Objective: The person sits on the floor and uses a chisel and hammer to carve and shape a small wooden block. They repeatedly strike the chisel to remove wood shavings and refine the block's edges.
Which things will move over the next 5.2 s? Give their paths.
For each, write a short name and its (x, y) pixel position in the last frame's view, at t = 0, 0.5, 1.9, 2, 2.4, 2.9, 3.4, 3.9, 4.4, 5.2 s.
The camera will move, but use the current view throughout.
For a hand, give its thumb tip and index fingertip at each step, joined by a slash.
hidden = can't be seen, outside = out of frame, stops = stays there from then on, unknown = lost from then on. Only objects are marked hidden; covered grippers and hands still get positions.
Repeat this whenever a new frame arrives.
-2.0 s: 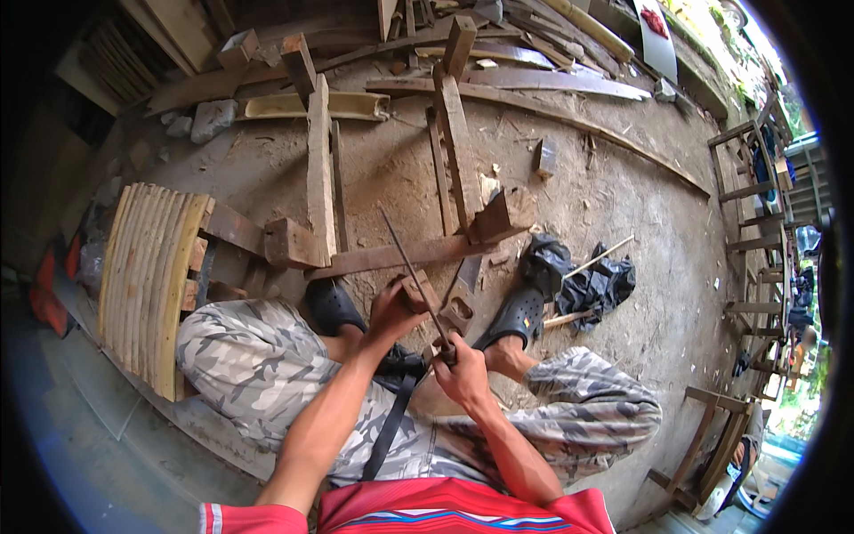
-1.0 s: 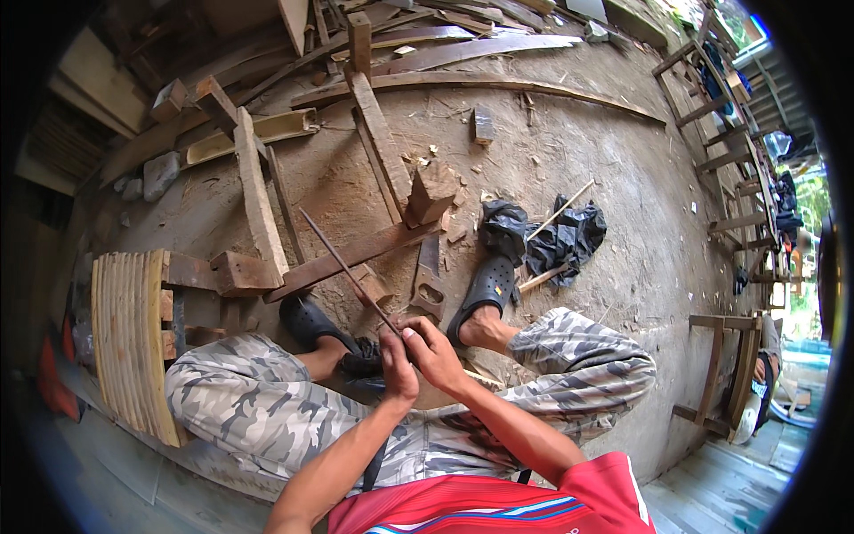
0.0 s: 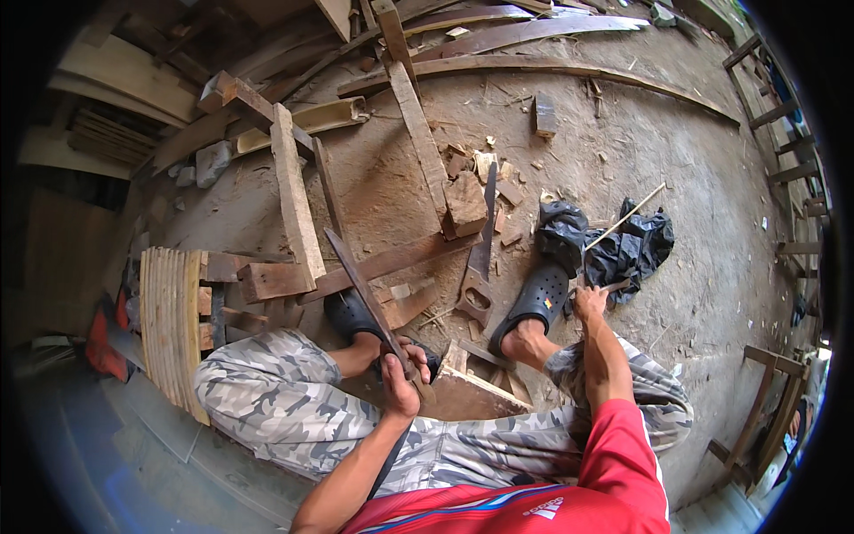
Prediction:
long machete blade with dark handle: (370, 303) (411, 287) (438, 282) (440, 281) (437, 282) (439, 284) (456, 290) (449, 283) (439, 282) (415, 283)
claw hammer with wooden handle: (590, 288) (584, 290) (414, 403) (418, 424) (417, 439) (405, 363) (427, 354) (427, 358) (420, 396) (407, 435)
left hand: (387, 351)/(408, 343) (407, 343)/(428, 363) (434, 349)/(425, 355) (436, 350)/(425, 358) (430, 349)/(423, 355) (430, 352)/(425, 359) (436, 356)/(427, 360) (428, 350)/(422, 355) (424, 351)/(420, 355) (415, 351)/(411, 357)
right hand: (577, 300)/(578, 293) (582, 304)/(586, 304) (440, 392)/(422, 372) (442, 396)/(422, 386) (432, 406)/(421, 389) (431, 388)/(434, 372) (440, 378)/(457, 359) (441, 380)/(463, 363) (427, 400)/(446, 374) (421, 418)/(441, 394)

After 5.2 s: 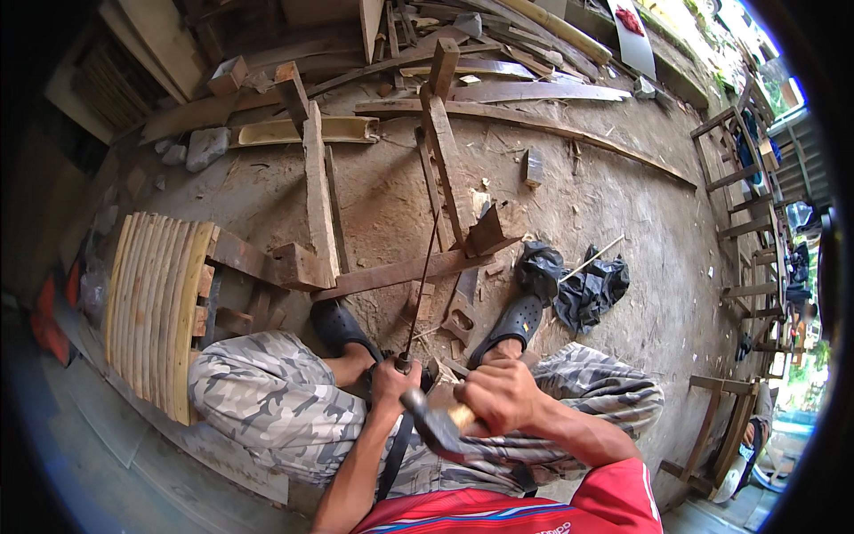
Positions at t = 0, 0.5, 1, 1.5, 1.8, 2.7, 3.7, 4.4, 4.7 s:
long machete blade with dark handle: (419, 296) (428, 299) (423, 301) (442, 292) (447, 291) (448, 290) (436, 300) (436, 296) (429, 299)
claw hammer with wooden handle: (456, 419) (463, 398) (450, 346) (448, 349) (457, 346) (465, 343) (456, 441) (445, 353) (452, 361)
right hand: (450, 411)/(471, 386) (451, 397)/(467, 379) (447, 378)/(473, 362) (440, 378)/(472, 362) (453, 374)/(475, 364) (457, 375)/(482, 360) (453, 426)/(467, 403) (436, 378)/(464, 361) (450, 390)/(469, 375)

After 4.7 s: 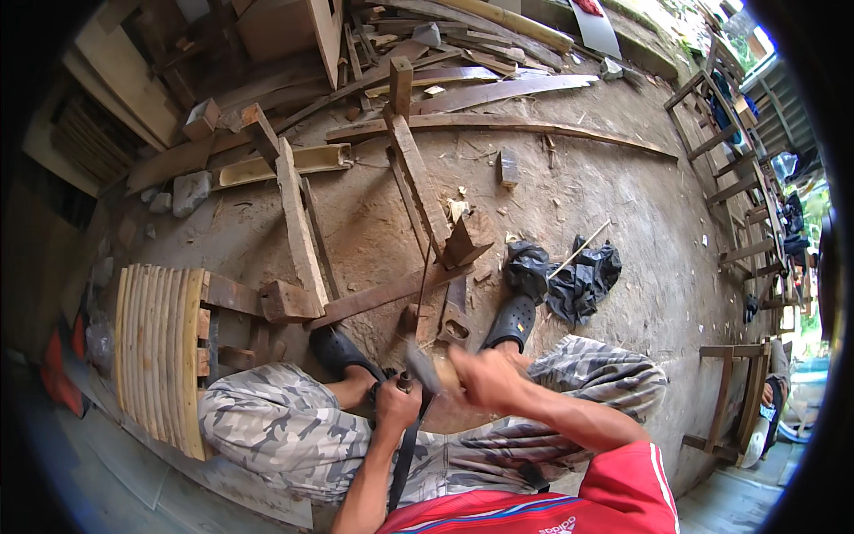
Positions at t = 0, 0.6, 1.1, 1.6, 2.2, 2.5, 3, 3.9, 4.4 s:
long machete blade with dark handle: (418, 314) (392, 310) (418, 315) (439, 315) (461, 306) (464, 310) (449, 313) (448, 317) (436, 324)
claw hammer with wooden handle: (442, 371) (421, 464) (459, 360) (459, 335) (519, 360) (494, 344) (502, 387) (523, 424) (484, 334)
left hand: (415, 378)/(411, 388) (405, 378)/(398, 390) (414, 374)/(407, 381) (429, 373)/(421, 375) (438, 375)/(430, 371) (438, 380)/(429, 378) (426, 382)/(421, 383) stops
right hand: (443, 399)/(460, 383) (439, 434)/(432, 418) (459, 365)/(471, 349) (476, 365)/(489, 346) (503, 365)/(508, 352) (505, 363)/(503, 347) (492, 385)/(493, 369) (486, 406)/(496, 392) (491, 354)/(502, 346)

